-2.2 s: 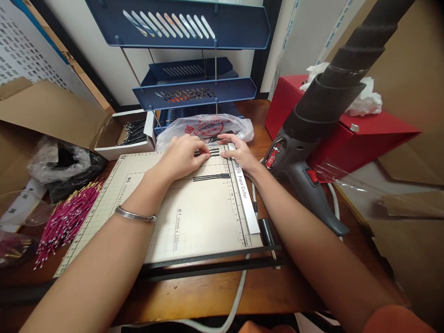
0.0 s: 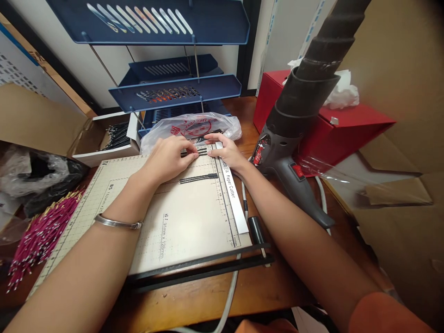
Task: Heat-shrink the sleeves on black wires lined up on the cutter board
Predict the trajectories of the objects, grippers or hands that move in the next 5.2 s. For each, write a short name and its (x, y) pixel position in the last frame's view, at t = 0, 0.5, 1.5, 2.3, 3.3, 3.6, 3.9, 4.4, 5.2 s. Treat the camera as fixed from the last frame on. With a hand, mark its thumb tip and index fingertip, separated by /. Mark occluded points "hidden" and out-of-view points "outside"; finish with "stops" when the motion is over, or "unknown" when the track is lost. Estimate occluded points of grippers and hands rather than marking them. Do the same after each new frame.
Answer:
black wire with sleeve: (198, 177) (198, 177) (199, 168) (200, 168) (199, 161) stops
left hand: (197, 155)/(196, 157) (196, 154)/(196, 157) (205, 164)/(203, 168) (202, 166)/(202, 171) (199, 159)/(197, 164) (200, 159)/(197, 164) (201, 159)/(197, 164) (201, 159)/(197, 163) (198, 160)/(202, 163)

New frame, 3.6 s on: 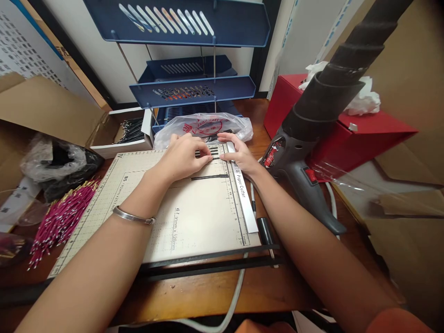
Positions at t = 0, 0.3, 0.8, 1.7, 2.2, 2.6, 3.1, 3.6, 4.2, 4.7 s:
left hand: (211, 157)/(207, 162) (212, 157)/(207, 162) (212, 157)/(208, 161) (209, 158)/(213, 161) (207, 157)/(204, 160) (206, 156)/(204, 161) (206, 155)/(204, 159) (209, 156)/(206, 159) (209, 156)/(206, 158) (220, 173)/(216, 176)

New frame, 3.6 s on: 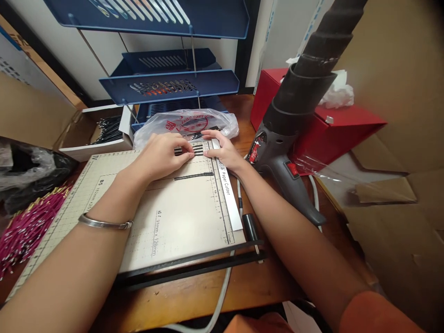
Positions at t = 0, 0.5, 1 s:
left hand: (193, 154)/(191, 158) (193, 154)/(191, 156) (204, 171)/(201, 174)

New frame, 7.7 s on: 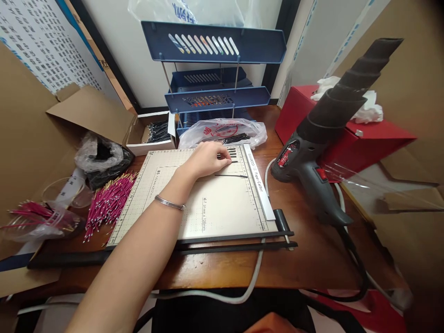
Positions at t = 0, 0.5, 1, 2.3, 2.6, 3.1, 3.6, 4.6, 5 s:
left hand: (228, 160)/(230, 163) (228, 160)/(230, 163) (228, 160)/(230, 163) (229, 157)/(229, 161) (220, 149)/(220, 155) (229, 161)/(229, 163) stops

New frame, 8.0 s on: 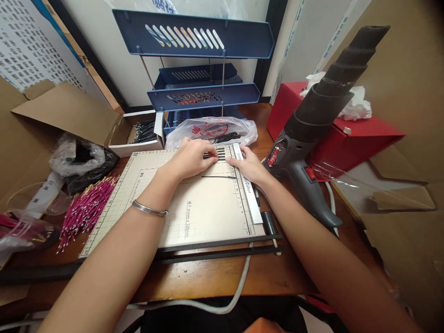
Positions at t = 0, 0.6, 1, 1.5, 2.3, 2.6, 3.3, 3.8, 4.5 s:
black wire with sleeve: (219, 177) (219, 177) (220, 176) (217, 169) (217, 171) (215, 171) (216, 165) stops
left hand: (216, 158)/(215, 162) (216, 156)/(215, 160) (226, 177)/(223, 177) (219, 167)/(217, 171) (220, 167)/(221, 172) (214, 163)/(217, 167) (214, 163)/(212, 168) stops
right hand: (225, 158)/(230, 145) (226, 157)/(230, 145) (228, 158)/(231, 145) (224, 164)/(229, 144) (223, 167)/(229, 144) (224, 167)/(229, 145) (225, 163)/(232, 144) (225, 164)/(232, 144) (227, 160)/(232, 144)

